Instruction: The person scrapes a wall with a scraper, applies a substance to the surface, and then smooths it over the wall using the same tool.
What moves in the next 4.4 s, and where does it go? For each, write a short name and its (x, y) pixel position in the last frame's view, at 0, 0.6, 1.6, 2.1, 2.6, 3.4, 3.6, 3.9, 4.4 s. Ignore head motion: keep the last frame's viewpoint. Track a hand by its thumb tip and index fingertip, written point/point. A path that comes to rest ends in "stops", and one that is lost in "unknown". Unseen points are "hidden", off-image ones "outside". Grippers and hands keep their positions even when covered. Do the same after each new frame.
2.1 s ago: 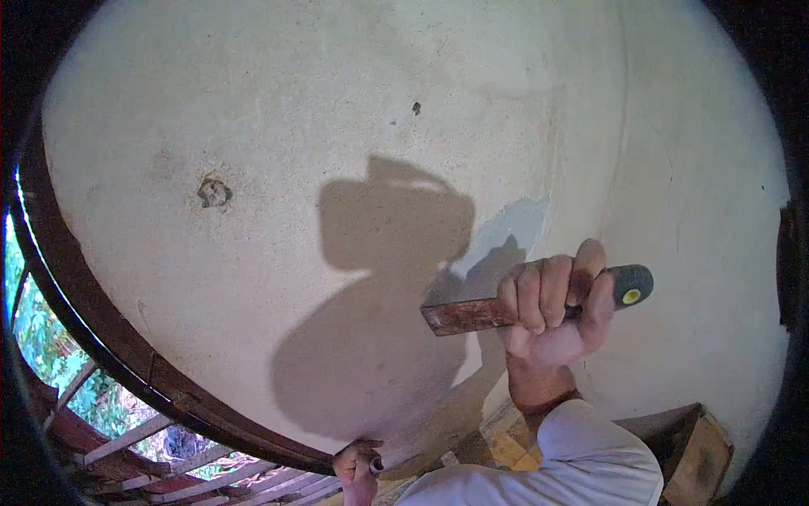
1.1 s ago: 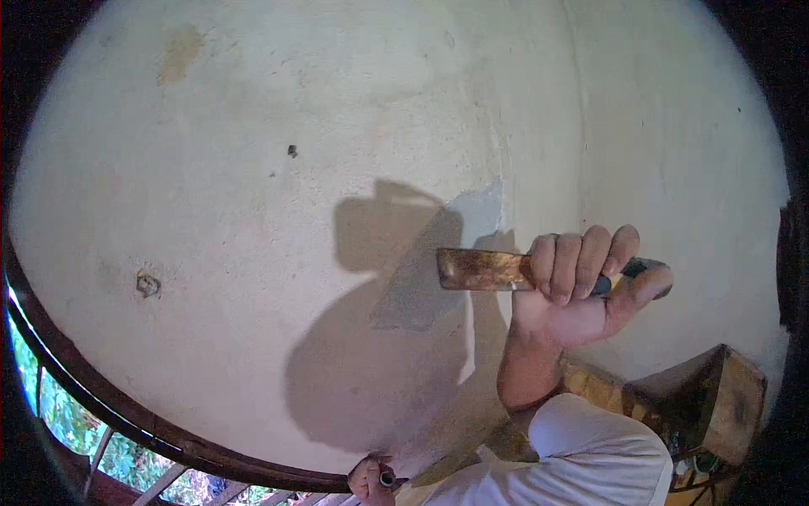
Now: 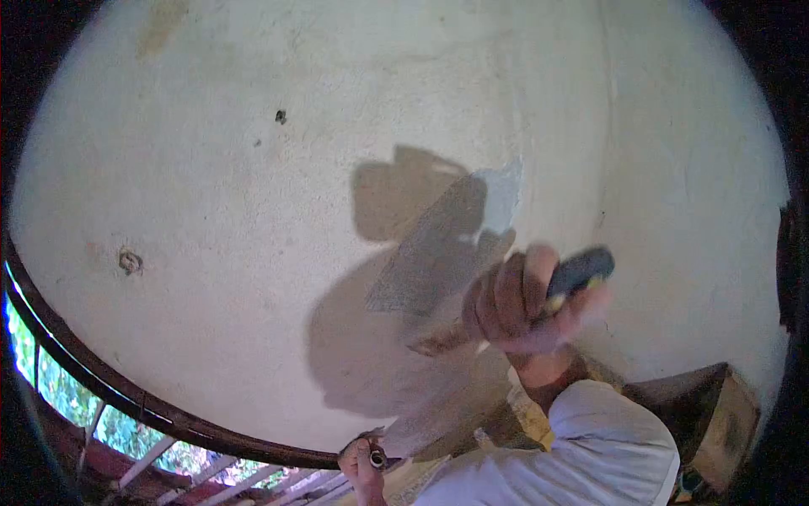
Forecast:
metal scraper with black handle: (512, 304) (510, 383) (555, 289) (554, 282) (529, 283) (570, 284) (559, 292) (570, 290) (545, 296)
small rolled piece of sandpaper: (377, 455) (475, 433) (486, 452) (483, 450) (485, 451) (486, 457) stops
left hand: (361, 440)/(377, 443) (479, 419)/(479, 402) (475, 435)/(478, 428) (472, 435)/(475, 428) (474, 435)/(477, 427) (475, 443)/(478, 435) stops
right hand: (608, 288)/(537, 308) (508, 406)/(501, 387) (631, 325)/(592, 301) (625, 310)/(590, 292) (575, 287)/(554, 290) (629, 303)/(597, 292) (591, 305)/(566, 292) (589, 309)/(563, 290) (553, 329)/(553, 301)

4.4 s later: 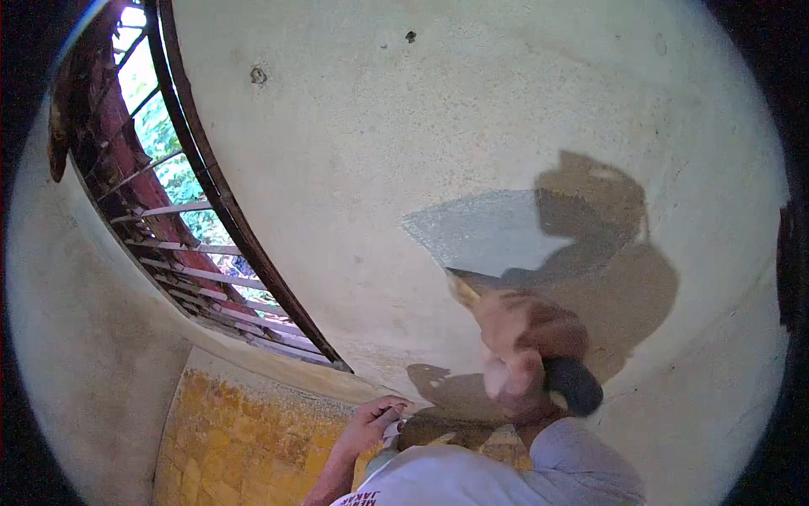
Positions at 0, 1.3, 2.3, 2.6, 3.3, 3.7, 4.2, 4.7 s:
metal scraper with black handle: (518, 338) (539, 360) (520, 345) (512, 343) (517, 353) (511, 348) (527, 359) (505, 338)
right hand: (495, 367)/(522, 350) (536, 398)/(539, 382) (525, 392)/(538, 363) (475, 362)/(504, 352) (515, 401)/(534, 367) (517, 406)/(531, 365) (526, 400)/(535, 367) (501, 364)/(512, 359)

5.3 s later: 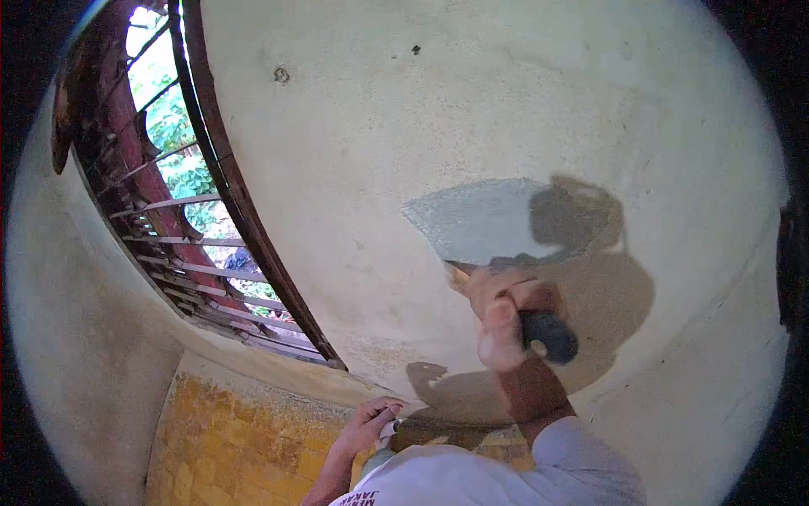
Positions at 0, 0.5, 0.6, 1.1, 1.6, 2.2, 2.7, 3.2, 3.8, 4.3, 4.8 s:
metal scraper with black handle: (508, 309) (537, 338) (522, 316) (563, 333) (539, 314) (551, 318) (536, 321) (536, 310) (547, 333) (514, 319) (562, 324)
left hand: (395, 410)/(403, 410) (401, 413)/(410, 411) (403, 413)/(411, 411) (404, 412)/(413, 410) (407, 409)/(415, 407) (410, 406)/(418, 405) stops
right hand: (501, 317)/(514, 316) (521, 364)/(535, 347) (514, 338)/(529, 325) (553, 342)/(552, 334) (546, 339)/(547, 321) (547, 337)/(548, 324) (545, 372)/(542, 337) (531, 345)/(536, 321) (529, 362)/(544, 340) (500, 345)/(519, 326) (571, 355)/(571, 332)

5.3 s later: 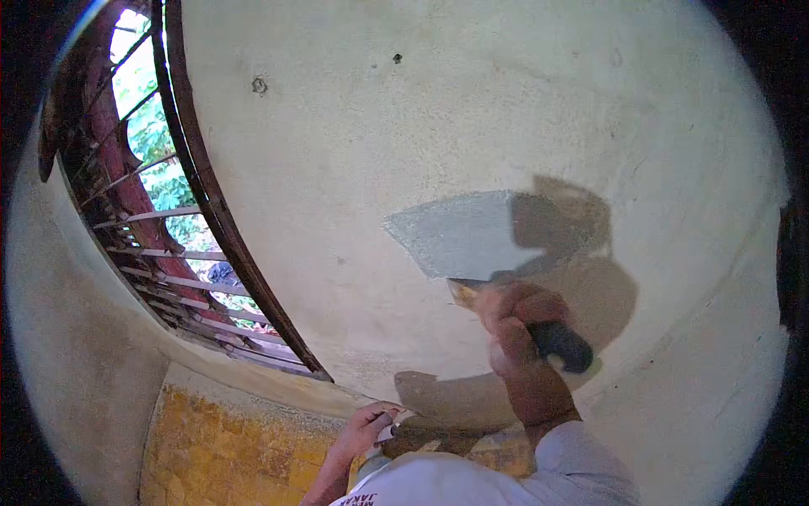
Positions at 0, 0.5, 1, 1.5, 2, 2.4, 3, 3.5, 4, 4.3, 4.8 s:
metal scraper with black handle: (517, 321) (520, 329) (510, 327) (506, 348) (486, 335) (516, 349) (504, 336) (546, 313) (495, 297) (477, 308) (509, 322)
right hand: (526, 344)/(531, 332) (518, 357)/(517, 344) (495, 346)/(505, 333) (492, 383)/(498, 359) (454, 350)/(481, 335) (484, 368)/(510, 352) (470, 340)/(492, 329) (583, 370)/(562, 338) (506, 360)/(508, 315) (487, 395)/(500, 329) (492, 374)/(500, 330)

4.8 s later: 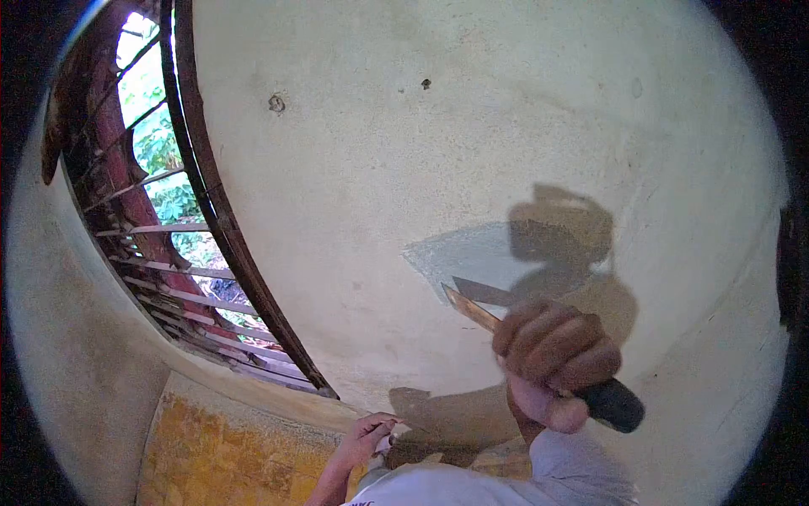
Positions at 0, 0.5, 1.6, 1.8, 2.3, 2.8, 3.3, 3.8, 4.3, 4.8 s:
metal scraper with black handle: (537, 354) (514, 363) (515, 396) (583, 369) (540, 344) (544, 369) (522, 341) (540, 386) (524, 355) (535, 366)
small rolled piece of sandpaper: (384, 441) (387, 444) (412, 447) (424, 449) (414, 447) stops
left hand: (391, 426)/(399, 426) (395, 429)/(403, 428) (422, 431)/(429, 430) (431, 432)/(437, 432) (418, 433)/(425, 431) stops
right hand: (524, 404)/(527, 360) (490, 409)/(510, 375) (493, 424)/(501, 411) (605, 405)/(590, 381) (494, 370)/(526, 350) (506, 415)/(535, 389) (501, 369)/(527, 363) (514, 423)/(539, 399) (506, 376)/(530, 365) (504, 392)/(528, 374)

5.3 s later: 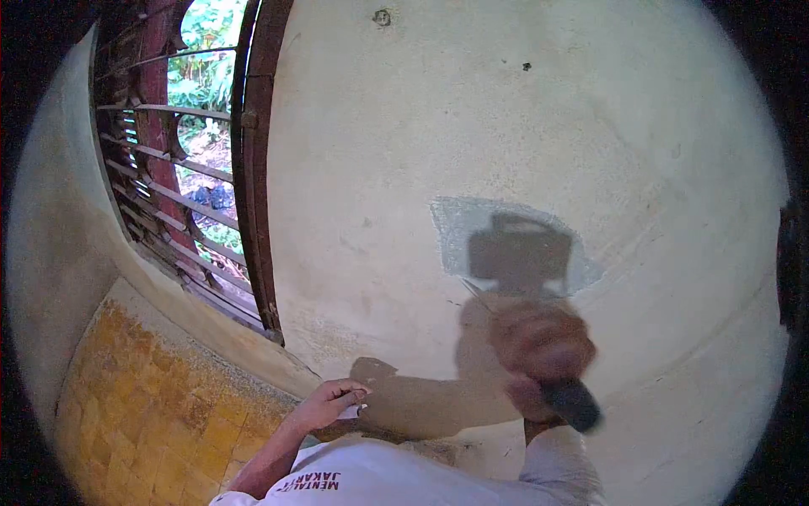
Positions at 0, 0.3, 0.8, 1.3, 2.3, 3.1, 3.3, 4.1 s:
metal scraper with black handle: (532, 359) (530, 341) (520, 368) (547, 344) (521, 321) (522, 347) (554, 370) (506, 343)
right hand: (493, 390)/(524, 367) (489, 354)/(517, 336) (483, 376)/(510, 372) (519, 346)/(539, 348) (476, 350)/(509, 341) (478, 379)/(509, 356) (527, 431)/(552, 401) (455, 372)/(475, 356)

